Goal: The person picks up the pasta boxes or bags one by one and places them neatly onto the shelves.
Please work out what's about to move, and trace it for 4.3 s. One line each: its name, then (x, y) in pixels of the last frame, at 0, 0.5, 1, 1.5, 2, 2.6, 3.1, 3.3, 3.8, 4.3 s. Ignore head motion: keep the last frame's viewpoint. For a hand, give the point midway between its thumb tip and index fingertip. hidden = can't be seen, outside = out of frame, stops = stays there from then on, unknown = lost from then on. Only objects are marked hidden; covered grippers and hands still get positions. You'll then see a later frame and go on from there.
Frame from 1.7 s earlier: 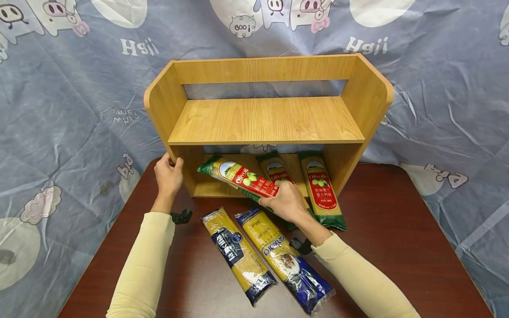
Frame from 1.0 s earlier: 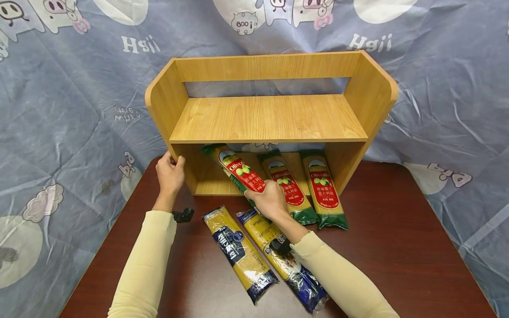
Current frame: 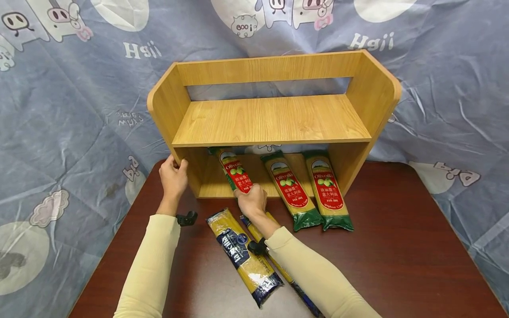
right hand: (246, 191) (244, 193) (244, 195) (243, 196) (242, 193) (244, 183) (252, 178) (259, 178) (277, 186) (294, 201)

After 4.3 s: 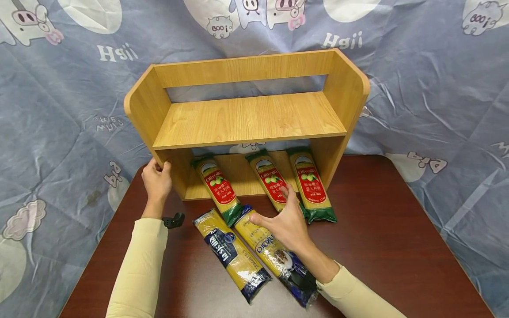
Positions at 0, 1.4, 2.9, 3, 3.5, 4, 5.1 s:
yellow and blue Ankara spaghetti bag: (275, 254) (275, 254) (275, 251) (275, 250) (278, 252) (281, 255) (301, 242)
right hand: (276, 197) (295, 246) (290, 266) (291, 267) (292, 270) (294, 273) (311, 258)

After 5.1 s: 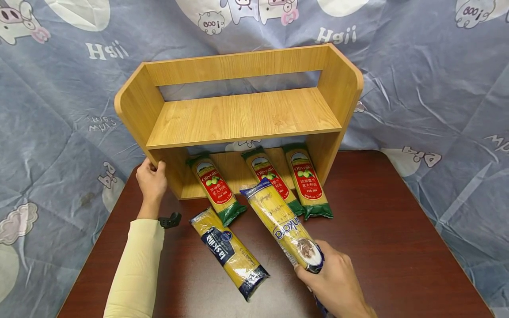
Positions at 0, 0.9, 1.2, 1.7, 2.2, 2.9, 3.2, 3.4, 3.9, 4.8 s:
yellow and blue Ankara spaghetti bag: (296, 240) (331, 174) (338, 150) (331, 126) (320, 111) (316, 107) (314, 104) (312, 104) (310, 108) (312, 111)
right hand: (307, 255) (344, 189) (351, 166) (346, 138) (337, 122) (332, 114) (328, 112) (326, 111) (324, 112) (322, 109)

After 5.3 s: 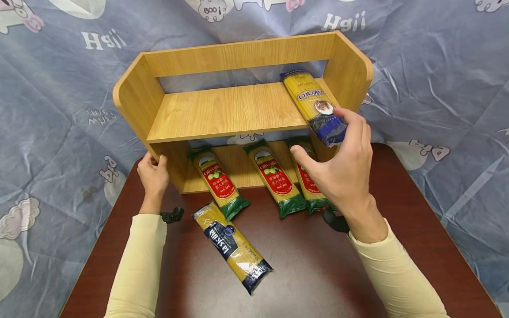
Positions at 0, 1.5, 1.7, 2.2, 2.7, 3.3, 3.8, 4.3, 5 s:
right hand: (321, 127) (303, 196) (298, 201) (278, 220) (261, 238) (254, 243) (247, 249) (244, 254) (245, 255)

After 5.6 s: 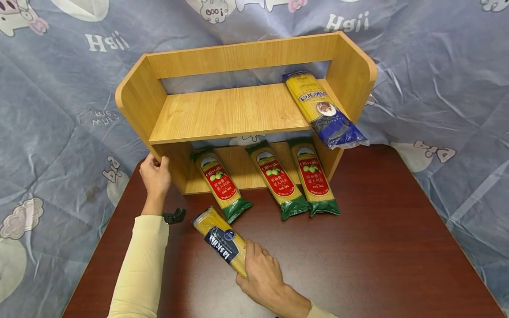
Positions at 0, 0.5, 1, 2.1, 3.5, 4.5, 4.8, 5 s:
navy-labelled La Sicilia spaghetti bag: (232, 251) (232, 252) (239, 244) (257, 208) (260, 122) (254, 104) stops
right hand: (250, 259) (251, 261) (257, 253) (278, 219) (280, 129) (270, 121) (268, 121) (266, 120)

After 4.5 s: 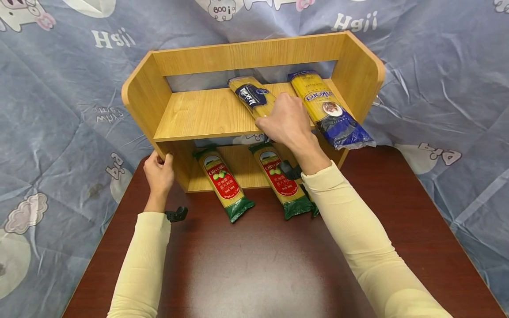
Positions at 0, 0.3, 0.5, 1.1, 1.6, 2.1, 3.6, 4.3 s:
left hand: (175, 152) (175, 152) (175, 151) (175, 152) (175, 152) (176, 152) (175, 152) (162, 158)
right hand: (277, 121) (274, 121) (272, 120) (265, 112) (268, 99) (283, 105) (325, 175) (328, 190)

